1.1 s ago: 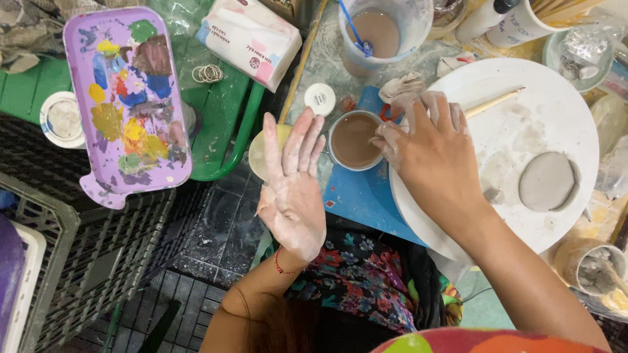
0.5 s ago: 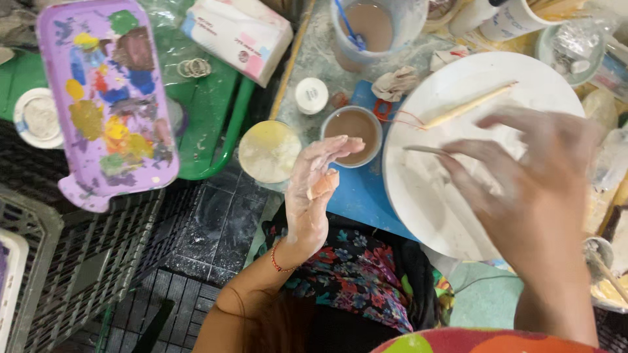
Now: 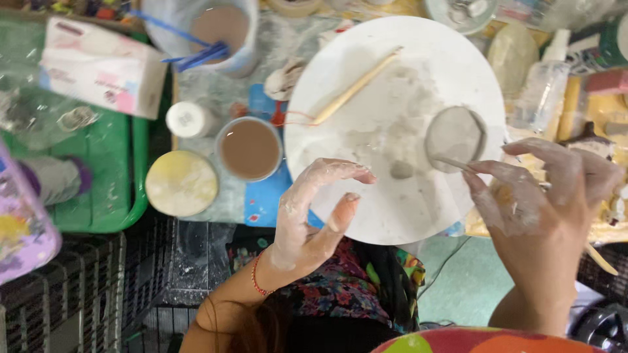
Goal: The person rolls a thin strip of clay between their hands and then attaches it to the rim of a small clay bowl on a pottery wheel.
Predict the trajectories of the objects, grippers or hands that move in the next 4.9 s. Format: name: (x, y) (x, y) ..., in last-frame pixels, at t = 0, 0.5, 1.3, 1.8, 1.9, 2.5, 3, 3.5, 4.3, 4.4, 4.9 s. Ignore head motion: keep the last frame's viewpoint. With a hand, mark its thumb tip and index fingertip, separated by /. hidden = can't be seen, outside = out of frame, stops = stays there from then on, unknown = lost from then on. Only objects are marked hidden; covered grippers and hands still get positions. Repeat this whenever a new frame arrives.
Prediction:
thin gray clay strip: (452, 163) (455, 165) hidden hidden hidden hidden hidden (481, 165) (456, 153) (455, 153) (468, 149)
left hand: (357, 198)/(361, 172) (430, 197)/(455, 164) (445, 162)/(509, 148) (444, 166)/(516, 147) (443, 166)/(513, 149) (442, 165)/(503, 147) (448, 165)/(510, 146) (445, 171)/(499, 143) (421, 163)/(480, 131) (421, 164)/(478, 130) (427, 163)/(479, 128)
right hand: (475, 180)/(488, 178) (472, 185)/(484, 170) (468, 190)/(482, 174) (466, 188)/(482, 175) (465, 188)/(487, 175) (473, 187)/(479, 172) (481, 188)/(481, 170) (467, 188)/(482, 172) (462, 190)/(478, 173) (458, 190)/(475, 176) (453, 191)/(467, 176)

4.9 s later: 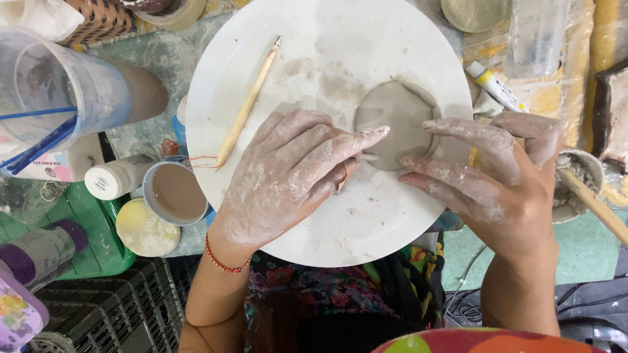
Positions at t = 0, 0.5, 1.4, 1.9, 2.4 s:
thin gray clay strip: (368, 157) (352, 155) stops
left hand: (351, 168)/(381, 122) (361, 189)/(359, 122) (351, 170)/(347, 121) (345, 167)/(340, 114) (338, 158)/(331, 107)
right hand: (409, 184)/(416, 167) (453, 189)/(481, 172) (426, 194)/(451, 177) (409, 194)/(422, 166) (413, 183)/(413, 171)

